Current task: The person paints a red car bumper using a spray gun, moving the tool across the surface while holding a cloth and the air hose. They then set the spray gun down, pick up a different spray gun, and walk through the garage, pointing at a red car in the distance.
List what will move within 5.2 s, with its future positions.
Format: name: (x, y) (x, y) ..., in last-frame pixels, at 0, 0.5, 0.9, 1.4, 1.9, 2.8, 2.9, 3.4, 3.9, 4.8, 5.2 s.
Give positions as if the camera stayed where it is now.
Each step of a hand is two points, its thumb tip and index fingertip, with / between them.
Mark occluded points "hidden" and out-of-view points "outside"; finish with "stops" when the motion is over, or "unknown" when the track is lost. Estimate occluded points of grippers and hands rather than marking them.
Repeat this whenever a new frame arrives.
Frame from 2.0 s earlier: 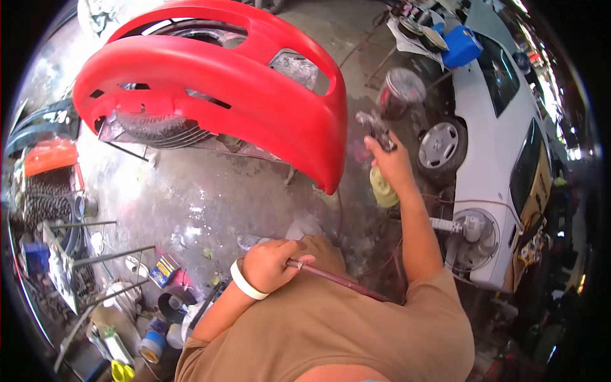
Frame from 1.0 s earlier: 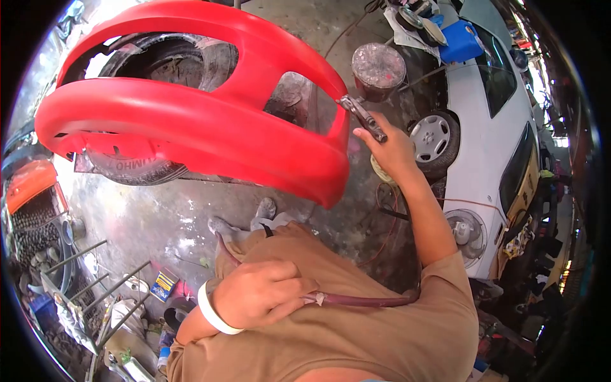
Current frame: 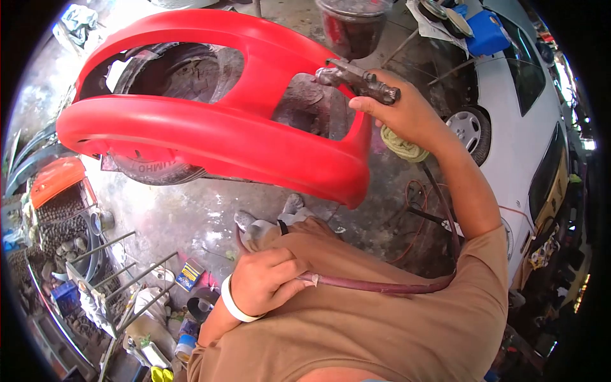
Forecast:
metal spray gun with paint cup and cloth wrap: (351, 76) (326, 48) (292, 62) (328, 47) (181, 66) (97, 60) (84, 63) (50, 90) (53, 85) (132, 43) (154, 60)
dark red air hose: (391, 288) (390, 284) (380, 285) (324, 304) (93, 279) (42, 250) (33, 237) (20, 209) (21, 208) (38, 241) (35, 245)
left hand: (306, 281)/(305, 268) (306, 285)/(304, 268) (296, 287)/(293, 268) (239, 282)/(240, 261) (84, 235)/(86, 222) (51, 226)/(50, 217) (44, 218)/(43, 210) (34, 205)/(32, 196) (35, 204)/(34, 195) (51, 211)/(51, 205) (50, 206)/(51, 199)
right hand: (354, 105)/(355, 79) (327, 77)/(334, 59) (301, 94)/(301, 69) (317, 80)/(338, 64) (161, 100)/(198, 79) (90, 81)/(107, 60) (79, 82)/(93, 60) (49, 103)/(54, 87) (51, 99)/(57, 87) (123, 62)/(141, 55) (149, 82)/(165, 97)

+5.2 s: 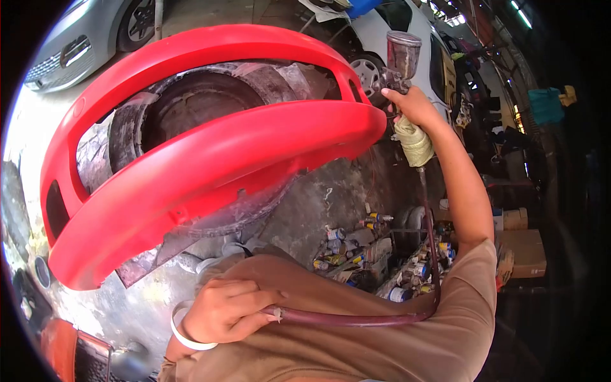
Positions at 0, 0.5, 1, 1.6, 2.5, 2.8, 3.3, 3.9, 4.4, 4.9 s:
metal spray gun with paint cup and cloth wrap: (397, 80) (376, 38) (144, 2) (20, 185) (92, 307) hidden (23, 221) (21, 224) stops
dark red air hose: (391, 321) (368, 330) outside outside (167, 380) outside hidden hidden hidden outside
left hand: (273, 315)/(281, 296) (247, 338)/(248, 321) (177, 380)/(179, 372) outside (146, 374)/(148, 367) outside/(103, 378) (84, 380)/(84, 375) (73, 375)/(74, 366) (71, 370)/(72, 363) (80, 362)/(83, 358)
right hand: (383, 90)/(389, 99) (361, 43)/(363, 52) (124, 31)/(161, 36) (37, 225)/(50, 196) (106, 345)/(106, 309) unknown

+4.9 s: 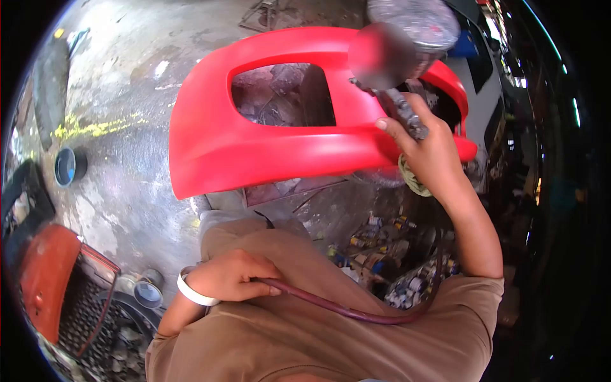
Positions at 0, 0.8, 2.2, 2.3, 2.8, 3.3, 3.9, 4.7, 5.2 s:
metal spray gun with paint cup and cloth wrap: (397, 97) (376, 106) (279, 267) (283, 268) (341, 265) (325, 270) (354, 236) (314, 233) (203, 244)
dark red air hose: (368, 317) (301, 352) (281, 289) (278, 274) (277, 261) (289, 274) (278, 269) (231, 229) (232, 218)
left hand: (274, 294)/(279, 285) (210, 281)/(218, 276) (217, 257)/(223, 253) (223, 254)/(227, 249) (228, 251)/(230, 244) (245, 254)/(245, 244) (232, 240)/(237, 232) (197, 266)/(198, 264) (174, 272)/(173, 266)
right hand: (380, 123)/(395, 104) (350, 126)/(362, 136) (273, 294)/(273, 263) (281, 293)/(281, 267) (334, 284)/(331, 271) (323, 288)/(317, 275) (344, 251)/(343, 240) (298, 239)/(310, 232) (214, 259)/(210, 243)

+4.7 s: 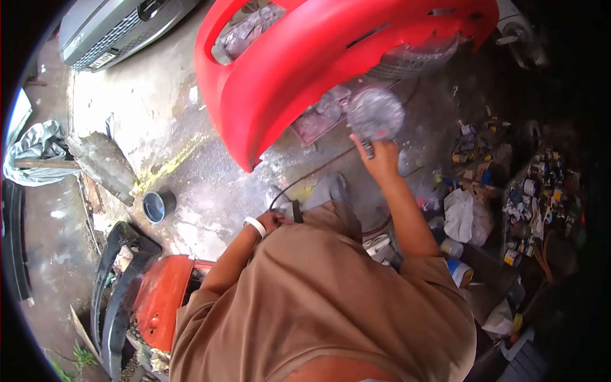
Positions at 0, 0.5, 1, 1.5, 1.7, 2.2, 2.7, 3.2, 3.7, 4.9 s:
metal spray gun with paint cup and cloth wrap: (368, 134) (277, 197) (256, 220) (235, 205) (240, 201) (227, 205) (207, 201) (209, 148) (187, 161) (258, 170)
dark red air hose: (305, 177) (303, 167) (245, 211) (239, 279) (247, 283) (254, 290) (250, 298) (261, 291) (258, 291) (264, 262)
left hand: (282, 224)/(284, 223) (263, 238)/(262, 233) (224, 253)/(228, 250) (218, 252)/(220, 250) (223, 253)/(226, 250) (227, 260)/(230, 257) (226, 261)/(228, 258) (226, 264)/(229, 259) (225, 262)/(228, 259) (224, 245)/(227, 240)
right hand: (355, 147)/(363, 134) (292, 209)/(283, 193) (246, 230)/(260, 222) (229, 218)/(241, 208) (228, 214)/(245, 206) (216, 211)/(233, 206) (201, 220)/(217, 207) (207, 169)/(234, 157) (184, 178)/(199, 165) (232, 190)/(262, 176)

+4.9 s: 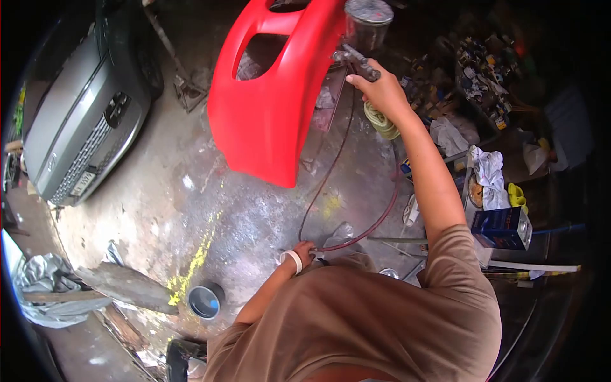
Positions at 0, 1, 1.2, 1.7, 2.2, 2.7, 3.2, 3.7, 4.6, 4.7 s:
metal spray gun with paint cup and cloth wrap: (359, 57) (357, 131) (343, 118) (374, 50) (344, 120) (329, 168) (363, 70) (370, 59) (382, 8) (384, 5)
dark red air hose: (358, 239) (365, 205) (360, 191) (378, 174) (376, 176) (361, 184) (369, 169) (409, 144) (411, 118) (412, 117)
left hand: (313, 254)/(313, 247) (358, 205)/(355, 206) (351, 192)/(347, 194) (354, 187)/(353, 194) (358, 188)/(355, 195) (353, 191)/(351, 198) (362, 176)/(358, 181) (382, 156)/(377, 157) (387, 140)/(381, 145) (387, 140)/(382, 145)
right hand: (350, 78)/(356, 72) (367, 148)/(362, 139) (354, 132)/(348, 124) (369, 60)/(372, 60) (358, 127)/(351, 117) (348, 167)/(338, 164) (365, 79)/(364, 75) (372, 72)/(370, 66) (378, 18)/(380, 20) (379, 15)/(382, 18)

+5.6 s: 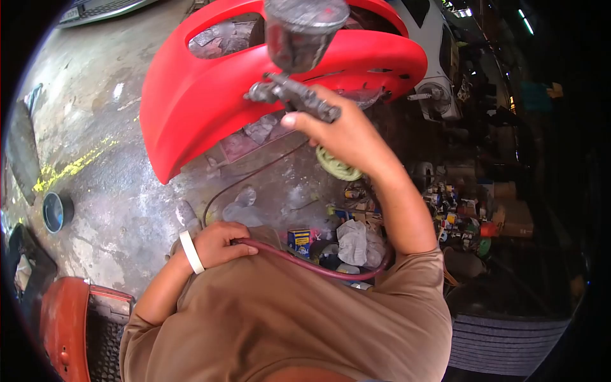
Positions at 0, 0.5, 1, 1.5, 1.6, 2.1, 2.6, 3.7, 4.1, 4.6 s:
metal spray gun with paint cup and cloth wrap: (294, 90) (436, 48) (463, 61) (468, 77) (466, 77) (446, 67) (332, 90) (459, 94) (456, 104) (442, 96)
dark red air hose: (320, 270) (386, 229) (419, 189) (408, 173) (407, 181) (395, 224) (367, 242) (422, 186) (422, 181) (419, 194)
left hand: (255, 253)/(249, 248) (314, 225)/(303, 217) (364, 194)/(359, 187) (346, 183)/(343, 181) (344, 184)/(342, 182) (325, 207)/(322, 206) (310, 231)/(308, 229) (392, 180)/(388, 178) (399, 180)/(395, 179) (396, 189)/(392, 189)
right hand: (285, 122)/(297, 111) (428, 56)/(425, 62) (457, 62)/(455, 69) (460, 73)/(457, 78) (459, 74)/(455, 79) (442, 73)/(439, 83) (336, 115)/(335, 106) (455, 94)/(450, 95) (450, 100)/(446, 99) (437, 102)/(432, 102)

